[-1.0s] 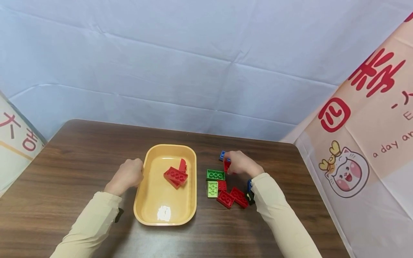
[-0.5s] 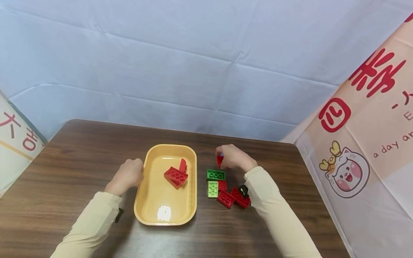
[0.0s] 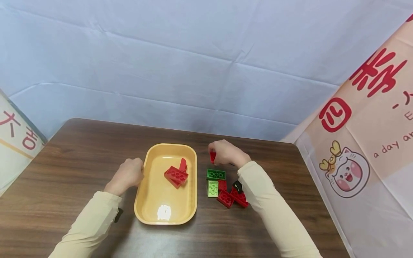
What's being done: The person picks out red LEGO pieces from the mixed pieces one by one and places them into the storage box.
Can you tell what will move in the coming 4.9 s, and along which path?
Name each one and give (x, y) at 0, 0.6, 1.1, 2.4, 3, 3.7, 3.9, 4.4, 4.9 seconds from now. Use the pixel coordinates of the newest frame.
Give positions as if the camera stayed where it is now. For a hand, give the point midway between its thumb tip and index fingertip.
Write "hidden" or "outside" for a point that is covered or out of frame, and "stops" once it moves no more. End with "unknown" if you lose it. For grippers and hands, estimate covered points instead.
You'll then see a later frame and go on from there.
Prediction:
small red LEGO brick: (213, 156) (198, 156) (183, 162) (162, 189) stops
right hand: (218, 159) (203, 160) (189, 167) (171, 185) (176, 183) (184, 178) (189, 174) (200, 170) (211, 172)

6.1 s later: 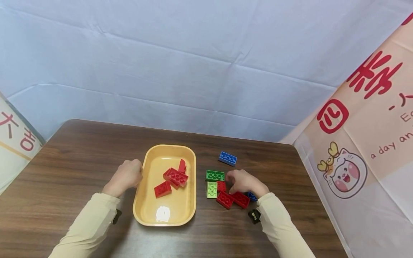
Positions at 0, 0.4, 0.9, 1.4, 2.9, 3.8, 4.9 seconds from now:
long red LEGO brick: (241, 199) (241, 199) (239, 198) (238, 198) (239, 193) (239, 185) (230, 174)
right hand: (232, 187) (237, 193) (238, 196) (238, 196) (240, 191) (239, 183) (230, 173)

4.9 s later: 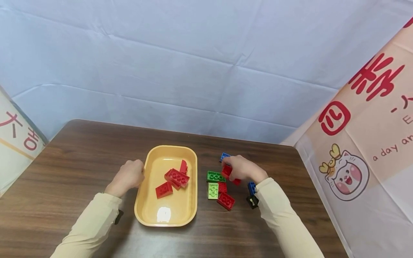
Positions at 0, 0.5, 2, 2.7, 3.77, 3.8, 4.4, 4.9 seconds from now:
long red LEGO brick: (231, 175) (225, 171) (196, 170) (174, 182) (178, 202) stops
right hand: (231, 174) (225, 170) (196, 170) (177, 182) (175, 188) (175, 187) (185, 182) (198, 174)

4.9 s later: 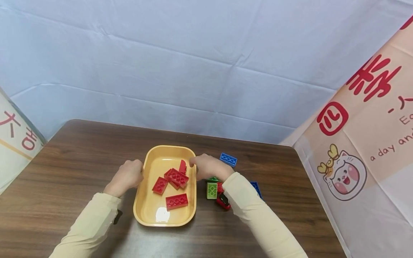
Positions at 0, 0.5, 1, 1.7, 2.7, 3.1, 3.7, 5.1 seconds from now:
red LEGO brick: (223, 204) (223, 204) (223, 204) (224, 201) (223, 200) (224, 200) (225, 200) (227, 189)
right hand: (197, 174) (210, 173) (220, 182) (226, 196) (225, 201) (226, 201) (228, 201) (230, 189)

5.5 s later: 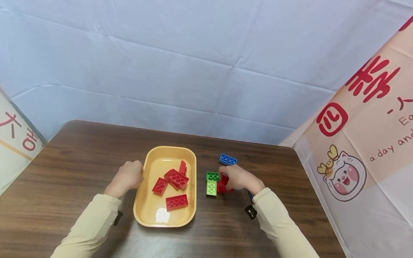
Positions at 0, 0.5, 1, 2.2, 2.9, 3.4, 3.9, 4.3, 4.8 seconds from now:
red LEGO brick: (225, 181) (215, 171) (200, 169) (180, 185) (182, 195) stops
right hand: (227, 183) (218, 174) (204, 171) (183, 189) (185, 189) (189, 186) (203, 179) (212, 178) (221, 184)

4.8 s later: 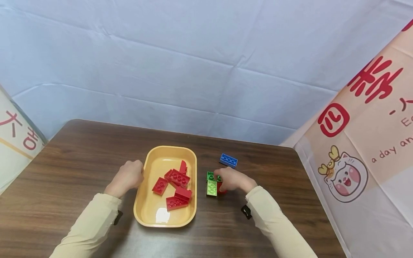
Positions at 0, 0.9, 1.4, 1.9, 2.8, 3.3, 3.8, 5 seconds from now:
small red LEGO brick: (221, 188) (222, 185) (221, 183) (222, 184) (224, 185) (226, 185) (227, 180) (205, 165)
right hand: (222, 184) (225, 186) (224, 185) (225, 186) (229, 187) (231, 186) (233, 180) (211, 168)

